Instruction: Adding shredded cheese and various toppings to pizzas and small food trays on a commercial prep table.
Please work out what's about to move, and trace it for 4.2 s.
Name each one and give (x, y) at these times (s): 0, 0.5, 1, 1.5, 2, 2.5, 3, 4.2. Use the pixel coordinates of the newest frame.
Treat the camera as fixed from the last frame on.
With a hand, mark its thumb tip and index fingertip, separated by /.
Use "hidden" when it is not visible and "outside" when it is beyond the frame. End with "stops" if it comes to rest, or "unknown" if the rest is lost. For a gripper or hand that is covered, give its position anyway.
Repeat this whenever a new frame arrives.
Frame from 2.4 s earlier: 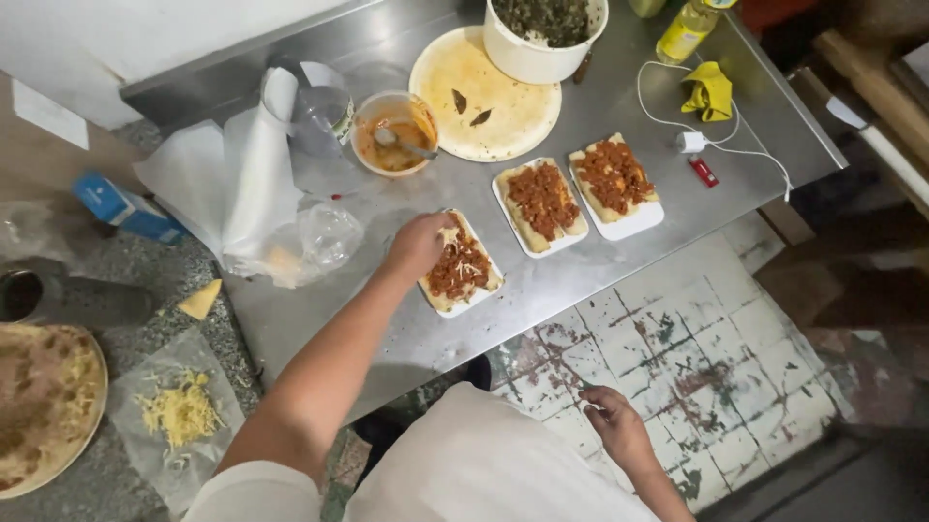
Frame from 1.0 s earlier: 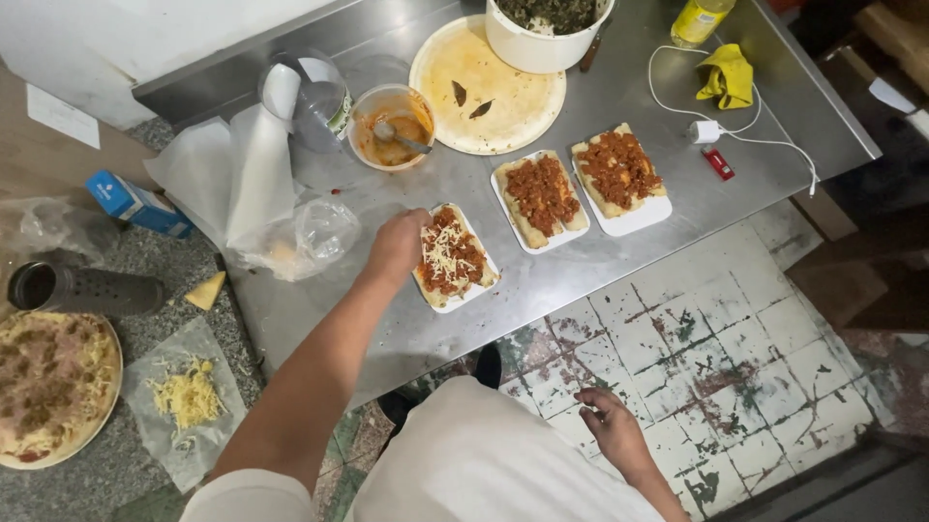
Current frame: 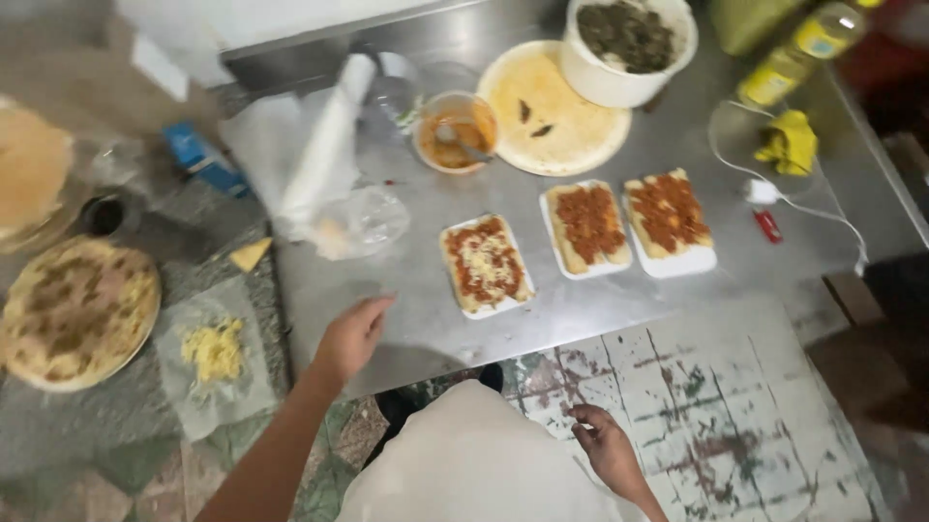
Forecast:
handful of shredded cheese: hidden hidden (228, 344) (188, 341) (365, 277) (615, 207) (596, 224) (626, 228)
left hand: (380, 321)/(393, 298) (201, 386)/(198, 346) (201, 365)/(212, 339) (174, 347)/(167, 335) (351, 280)/(361, 263) (625, 212)/(628, 196) (592, 227)/(609, 215) (627, 216)/(651, 212)
right hand: (577, 425)/(569, 415) (494, 381)/(482, 371) (486, 420)/(474, 405) (528, 464)/(520, 437) (626, 459)/(605, 462) (752, 493)/(742, 483) (712, 475)/(707, 465) (721, 465)/(714, 454)

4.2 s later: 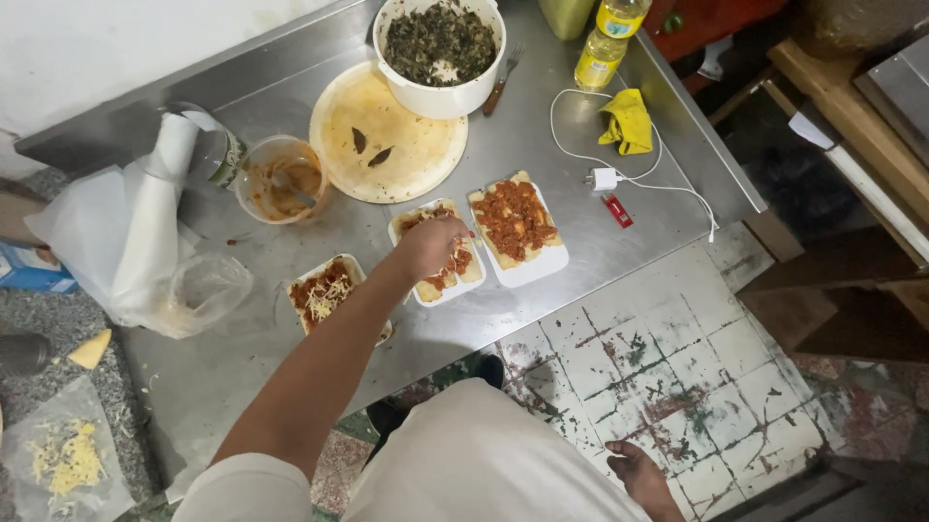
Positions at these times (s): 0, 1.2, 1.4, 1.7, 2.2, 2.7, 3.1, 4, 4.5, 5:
cylindrical metal grater: (22, 354) (22, 354) (22, 354) (22, 354) (22, 354) (22, 354) (22, 354) outside outside (18, 452)
cheese wedge: (90, 351) (90, 351) (90, 351) (90, 351) (90, 351) (90, 351) (90, 351) (90, 351) (79, 348) (118, 339)
clear plastic sheet with shredded cheese: (65, 457) (65, 457) (65, 457) (65, 457) (65, 457) (58, 466) (49, 467) (37, 492) stops
handful of shredded cheese: (456, 249) (434, 241) stops
left hand: (437, 245)/(466, 233) (402, 281)/(431, 256) (372, 324)/(394, 301) (290, 450)/(306, 420) outside outside/(1, 485) outside outside outside outside
right hand: (611, 457)/(606, 447) (606, 453)/(604, 447) (597, 441)/(594, 431) (523, 405)/(518, 395) (238, 445)/(242, 426) (92, 422)/(97, 415) (102, 420)/(97, 413) unknown

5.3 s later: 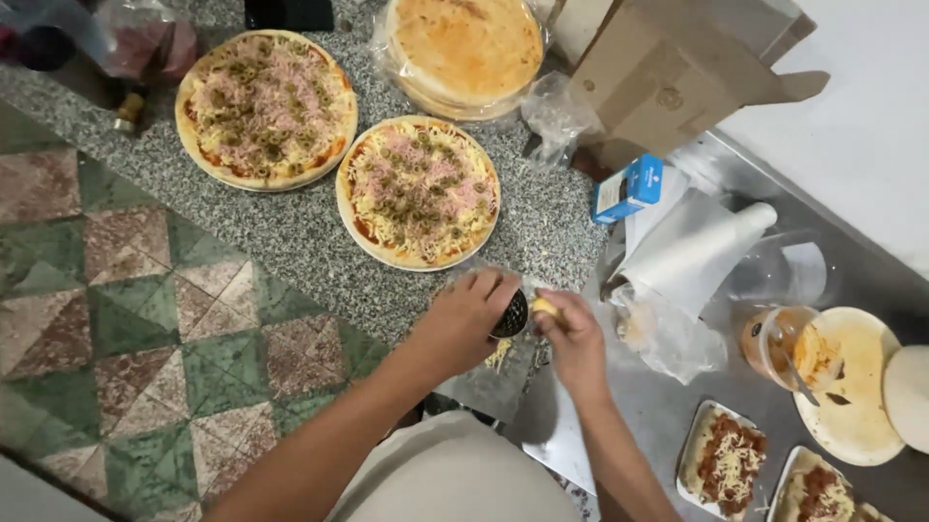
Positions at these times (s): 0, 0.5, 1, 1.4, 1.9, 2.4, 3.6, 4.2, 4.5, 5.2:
cheese wedge: (543, 307) (539, 313) (535, 319) (532, 317) (533, 313) (535, 308) hidden hidden (533, 330) hidden
right hand: (534, 319)/(539, 297) (525, 319)/(518, 308) (530, 329)/(529, 325) (528, 323)/(530, 320) (530, 322)/(531, 313) (531, 319)/(532, 309) (527, 329)/(529, 320) (523, 326)/(524, 313) (523, 336)/(525, 321) (514, 326)/(513, 319)

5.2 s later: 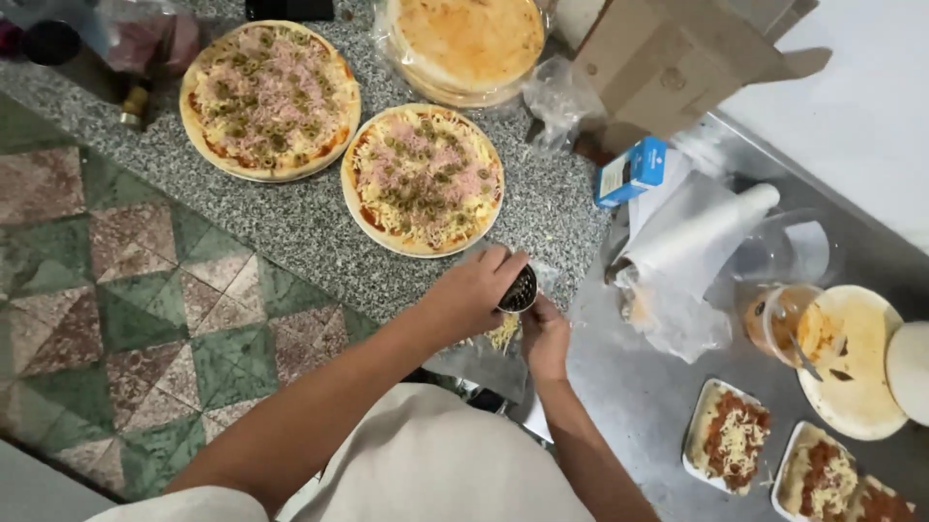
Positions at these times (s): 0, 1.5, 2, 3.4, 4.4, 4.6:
right hand: (519, 304)/(519, 298) (531, 297)/(528, 277) (550, 288)/(535, 279) (525, 305)/(522, 293) stops

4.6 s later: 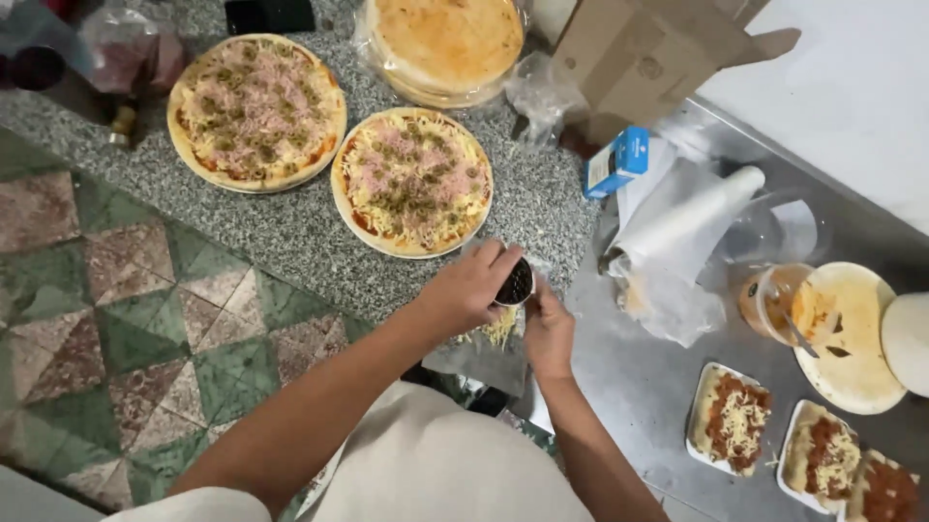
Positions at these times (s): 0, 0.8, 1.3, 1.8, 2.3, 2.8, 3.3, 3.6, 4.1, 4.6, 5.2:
cylindrical metal grater: (509, 281) (505, 272) (525, 268) (567, 168) (549, 172) stops
handful of shredded cheese: hidden hidden hidden hidden hidden (493, 299) (490, 298) (488, 297) (496, 293) (768, 460) (890, 480)
left hand: (497, 300)/(520, 244) (496, 297)/(519, 243) (520, 287)/(547, 231) (571, 202)/(591, 131) (508, 285)/(518, 255) (497, 302)/(504, 288) (505, 312)/(511, 295) (494, 303)/(509, 292) (522, 299)/(527, 288) (839, 491)/(830, 473) outside
right hand: (522, 293)/(521, 283) (524, 300)/(520, 284) (558, 282)/(557, 246) (597, 277)/(614, 252) (530, 316)/(526, 285) (529, 326)/(524, 288) (529, 299)/(525, 281) (530, 325)/(532, 279) (630, 449)/(646, 418) outside outside

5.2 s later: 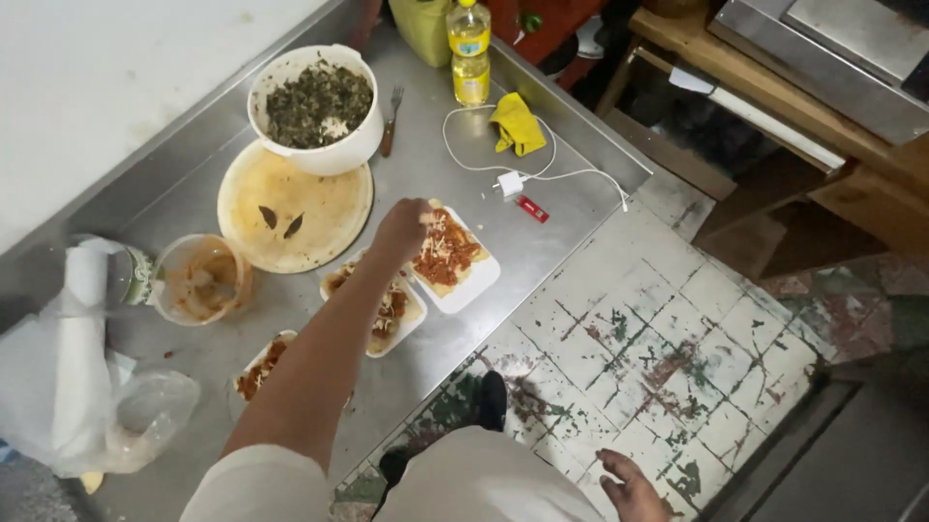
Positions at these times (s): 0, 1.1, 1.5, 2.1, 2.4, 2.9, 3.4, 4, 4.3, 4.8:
handful of shredded cheese: (431, 225) (439, 232) (436, 236) (447, 252) (451, 250) (441, 239) stops
left hand: (417, 226)/(431, 211) (417, 219)/(435, 211) (405, 232)/(430, 219) (430, 246)/(457, 232) (431, 240)/(464, 227) (407, 243)/(422, 210) outside outside outside outside
right hand: (603, 477)/(597, 457) (613, 457)/(605, 438) (610, 450)/(604, 431) (606, 453)/(600, 436) (611, 457)/(603, 440) (600, 440)/(591, 423) (427, 408)/(417, 396) outside outside outside

